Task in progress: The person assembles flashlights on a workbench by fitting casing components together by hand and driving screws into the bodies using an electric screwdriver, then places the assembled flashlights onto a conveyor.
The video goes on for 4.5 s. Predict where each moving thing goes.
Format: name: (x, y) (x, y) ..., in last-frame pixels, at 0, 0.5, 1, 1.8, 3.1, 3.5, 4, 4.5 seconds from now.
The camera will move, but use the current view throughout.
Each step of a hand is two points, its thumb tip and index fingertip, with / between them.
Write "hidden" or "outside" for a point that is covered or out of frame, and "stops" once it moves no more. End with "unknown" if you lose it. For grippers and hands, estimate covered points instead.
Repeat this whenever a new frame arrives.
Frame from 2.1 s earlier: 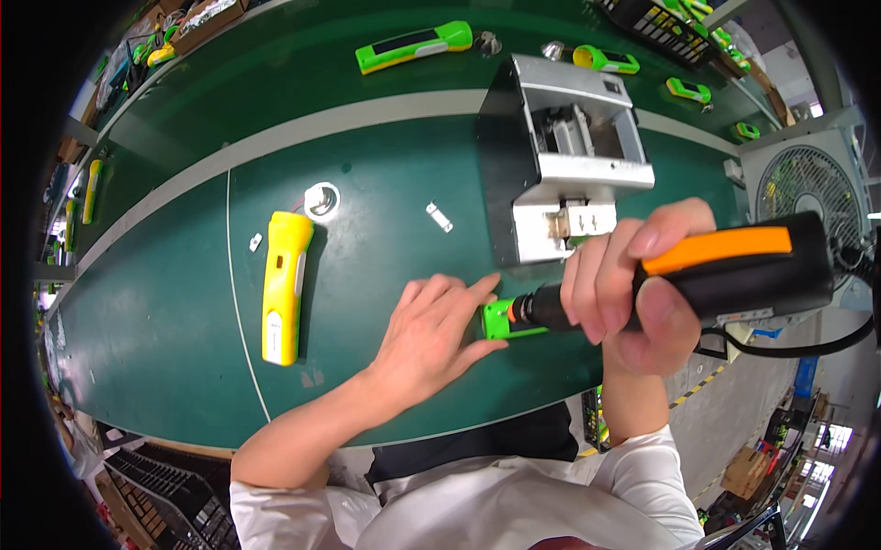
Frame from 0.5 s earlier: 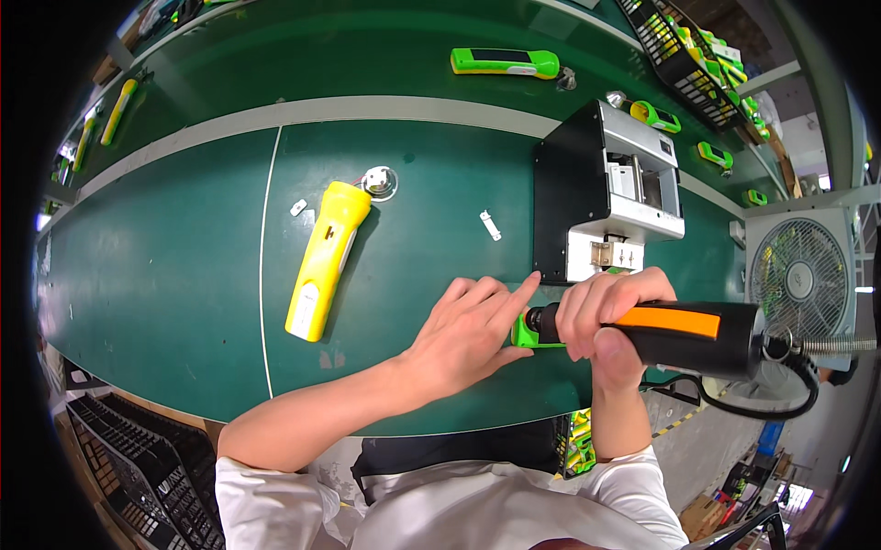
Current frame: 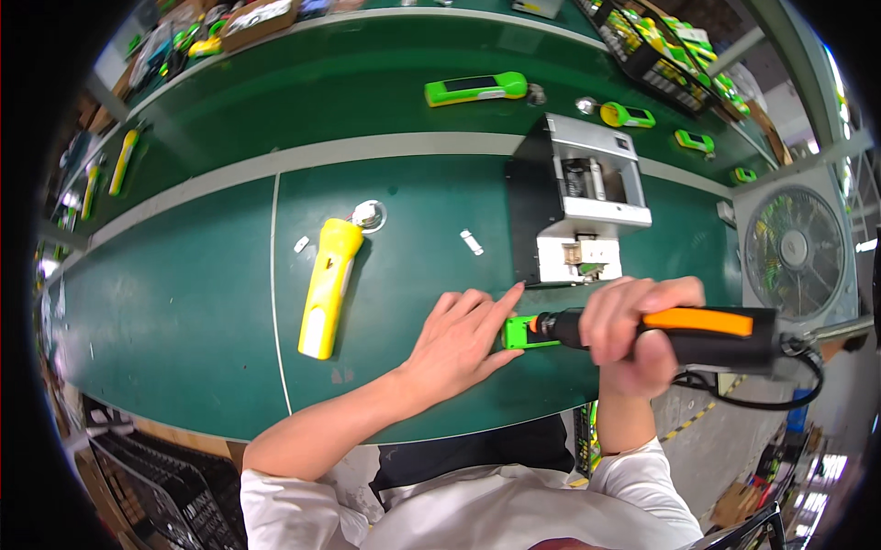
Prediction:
black and orange electric screwdriver: (663, 338) (721, 293) (699, 195) (643, 317) (614, 353) (730, 301) (718, 223) (710, 248)
green and yellow solar flashlight: (551, 334) (560, 331) (562, 328) (547, 309) (541, 309) (527, 319) (533, 322) (542, 320)
left hand: (511, 354)/(521, 291) (506, 356)/(515, 324) (503, 353)/(516, 321) (506, 343)/(514, 312) (504, 342)/(513, 311) (473, 345)/(493, 308) (496, 347)/(518, 307) (540, 337)/(545, 311)
right hand: (648, 341)/(654, 302) (725, 288)/(726, 257) (677, 176)/(656, 156) (623, 319)/(624, 275) (540, 356)/(553, 327) (737, 296)/(740, 264) (681, 206)/(675, 192) (687, 243)/(672, 213)

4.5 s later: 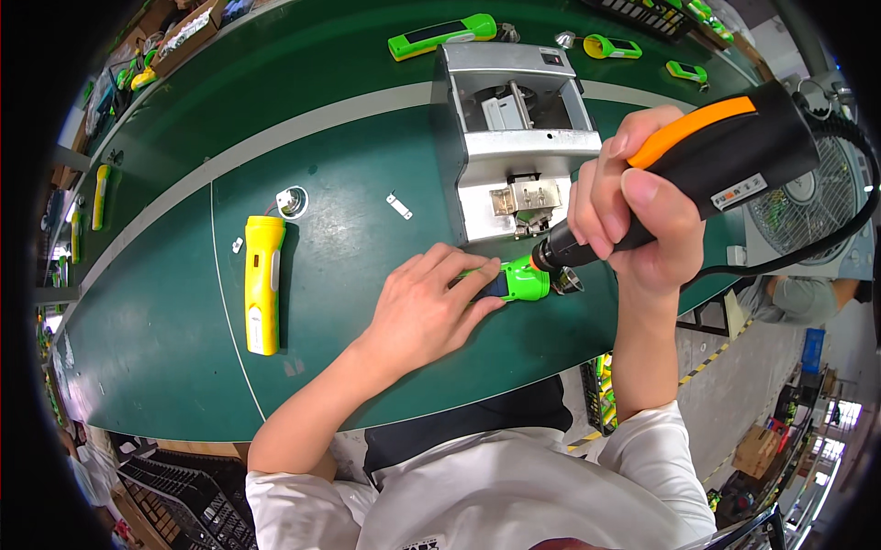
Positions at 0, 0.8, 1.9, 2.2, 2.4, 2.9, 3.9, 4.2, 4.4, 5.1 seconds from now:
black and orange electric screwdriver: (677, 175) (642, 195) (711, 275) (721, 232) (709, 237) (683, 162) (675, 250) (685, 264) (684, 261) (659, 280)
right hand: (638, 169)/(612, 129) (566, 207)/(572, 177) (686, 277)/(695, 219) (710, 213)/(712, 169) (671, 213)/(687, 175) (637, 156)/(611, 123) (610, 254)/(618, 210) (623, 271)/(632, 227) (631, 268)/(634, 222) (577, 286)/(592, 245)

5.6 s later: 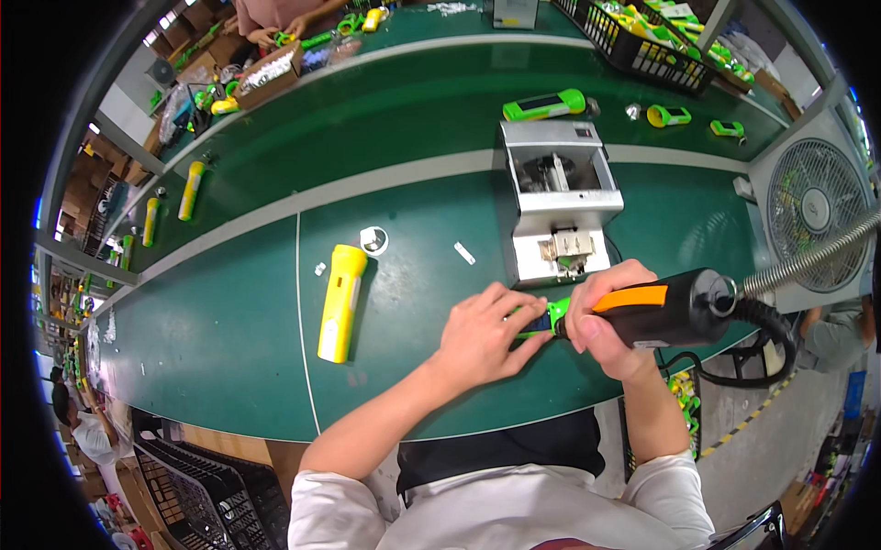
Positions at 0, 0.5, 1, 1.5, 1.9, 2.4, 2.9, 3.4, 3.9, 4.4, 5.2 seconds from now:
black and orange electric screwdriver: (643, 313) (630, 303) (621, 277) (718, 315) (715, 326) (706, 320) (706, 317) (692, 329) stops
green and yellow solar flashlight: (535, 319) (539, 335) (542, 341) (562, 348) (548, 365) (376, 101) (391, 105) (381, 108) stops
green and yellow solar flashlight: (341, 302) (341, 302) (341, 302) (341, 302) (341, 302) (341, 302) (341, 302) (335, 298) (363, 315) stops
small white plastic switch piece: (319, 268) (319, 268) (319, 268) (319, 268) (319, 268) (319, 268) (319, 268) (319, 268) (319, 268) (318, 269) (346, 316)
left hand: (545, 337)/(541, 310) (547, 335)/(544, 306) (491, 337)/(499, 294) (481, 342)/(488, 301) (424, 356)/(423, 313) (335, 162)/(322, 128) (366, 148)/(353, 123) (353, 346)/(328, 316) (330, 289)/(322, 273) (315, 274)/(313, 266) (342, 328)/(339, 313)
right hand: (577, 324)/(583, 297) (573, 308)/(590, 291) (562, 289)/(575, 268) (698, 310)/(698, 283) (699, 323)/(702, 296) (689, 318)/(691, 295) (694, 313)/(695, 290) (683, 326)/(684, 299) (691, 329)/(692, 305) (690, 327)/(689, 303) (681, 333)/(679, 305)

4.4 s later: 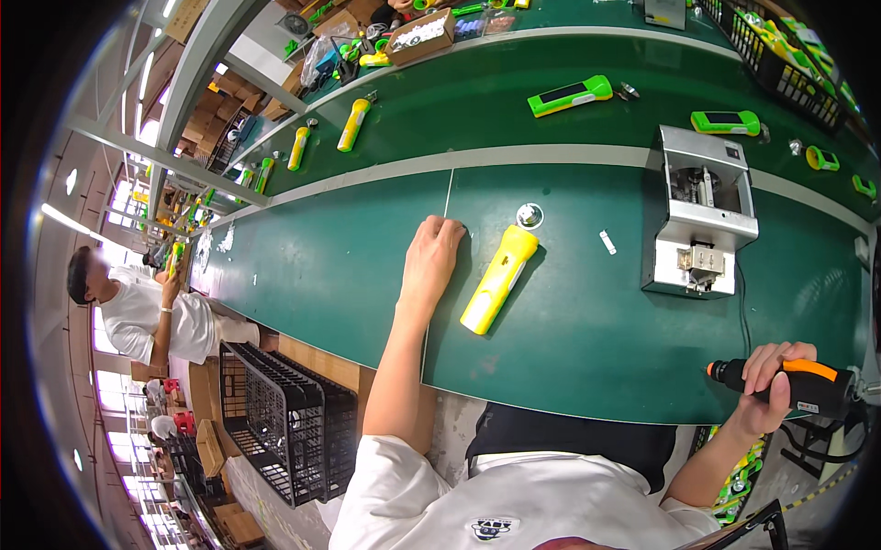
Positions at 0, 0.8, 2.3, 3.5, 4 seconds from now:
small white plastic switch piece: (463, 228) (483, 279) hidden hidden hidden
left hand: (459, 232)/(458, 224) (477, 287)/(478, 273) (511, 282)/(501, 257) stops
right hand: (782, 375)/(787, 352) (773, 380)/(779, 351) (767, 389)/(776, 363) unknown

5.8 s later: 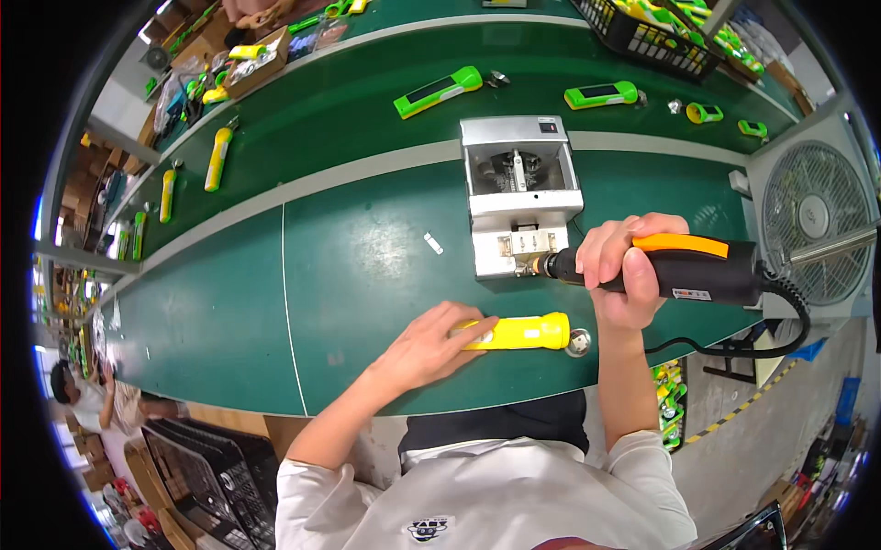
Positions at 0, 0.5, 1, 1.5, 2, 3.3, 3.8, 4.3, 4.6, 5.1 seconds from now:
black and orange electric screwdriver: (658, 268) (632, 254) (601, 187) (537, 271) (517, 270) (601, 300) (554, 287) (526, 285) (506, 295) (533, 301)
green and yellow solar flashlight: (512, 333) (507, 305) (524, 309) (510, 314) hidden (525, 311) (513, 307) (500, 317) (493, 315) (515, 308)
left hand: (485, 354)/(499, 318) (464, 332)/(467, 305) (482, 334)/(484, 296) (482, 335)/(475, 288) unknown
right hand: (626, 253)/(637, 222) (581, 246)/(599, 209) (562, 192)/(556, 171) (512, 275)/(516, 242) (491, 279)/(496, 250) (612, 306)/(623, 271) (529, 309)/(546, 267) (496, 300)/(503, 272) (465, 312)/(466, 289) (539, 319)/(540, 273)

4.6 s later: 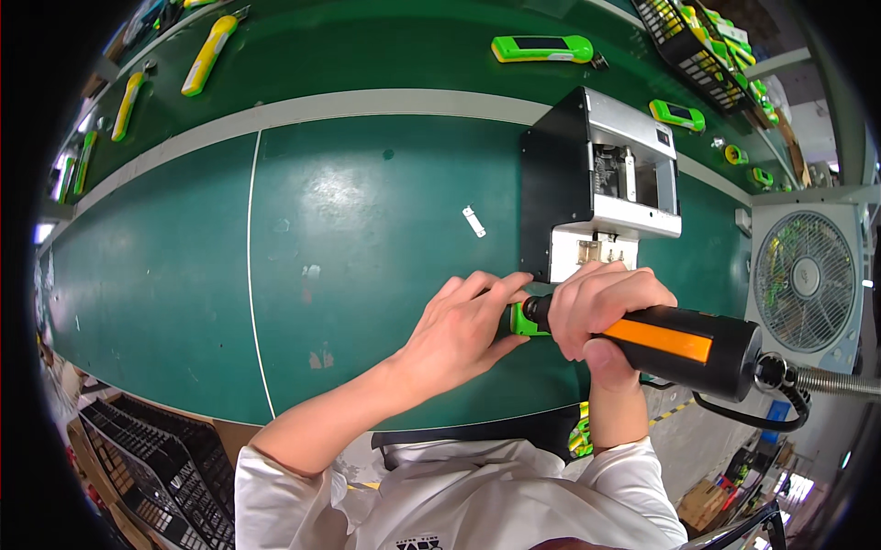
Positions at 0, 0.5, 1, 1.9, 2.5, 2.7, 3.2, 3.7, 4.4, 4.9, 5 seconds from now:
black and orange electric screwdriver: (644, 337) (704, 364) (748, 339) (709, 365) (666, 363) (654, 377) (636, 381) (734, 384) (753, 336) (767, 282) (759, 306)
green and yellow solar flashlight: (541, 323) (563, 317) (576, 318) (569, 312) (559, 312) (556, 313) (555, 310) (573, 317) (562, 317) (571, 317) (571, 316)
left hand: (517, 339)/(527, 277) (517, 338)/(528, 297) (515, 340)/(527, 311) (517, 337)/(531, 309) (511, 339)/(532, 311) (512, 337)/(531, 313) (514, 337)/(530, 312) (520, 341)/(532, 312) (499, 336)/(523, 305) (550, 343)/(573, 313) (558, 338)/(577, 306)
right hand: (571, 342)/(592, 319) (704, 384)/(721, 338) (753, 348)/(763, 311) (681, 397)/(695, 340) (627, 379)/(642, 339) (584, 384)/(611, 361) (571, 387)/(592, 365) (737, 397)/(755, 359) (741, 330)/(751, 295) (744, 282)/(733, 246) (737, 314)/(730, 279)

